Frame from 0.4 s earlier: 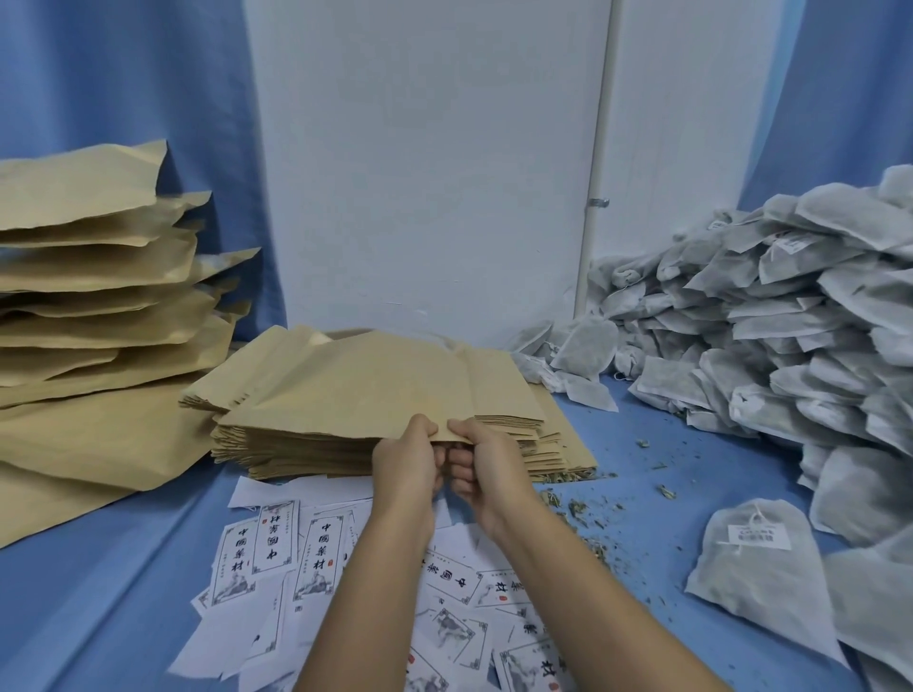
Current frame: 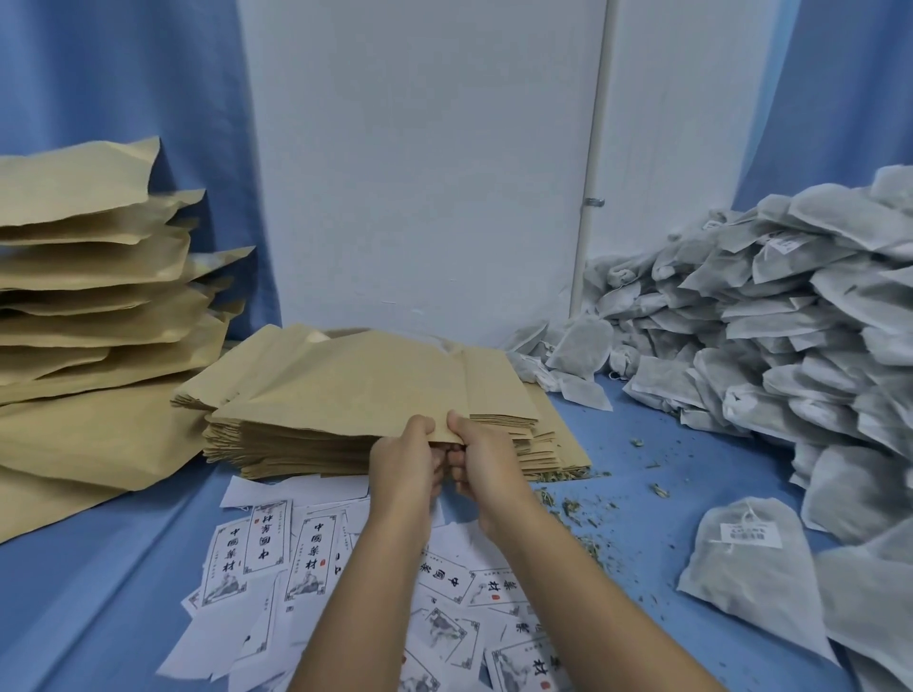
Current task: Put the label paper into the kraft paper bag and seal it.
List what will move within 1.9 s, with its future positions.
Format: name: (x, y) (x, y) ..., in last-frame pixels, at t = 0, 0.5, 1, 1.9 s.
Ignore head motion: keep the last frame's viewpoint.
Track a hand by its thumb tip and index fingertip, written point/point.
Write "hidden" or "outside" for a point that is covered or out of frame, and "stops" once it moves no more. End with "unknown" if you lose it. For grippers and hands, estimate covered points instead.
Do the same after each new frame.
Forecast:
kraft paper bag: (358, 387) (410, 389) (437, 390) (393, 395)
left hand: (425, 423)/(432, 447) (415, 417)/(431, 440) (390, 424)/(401, 444) (365, 424)/(351, 407)
right hand: (450, 415)/(445, 440) (465, 414)/(467, 431) (501, 423)/(507, 439) (455, 424)/(449, 432)

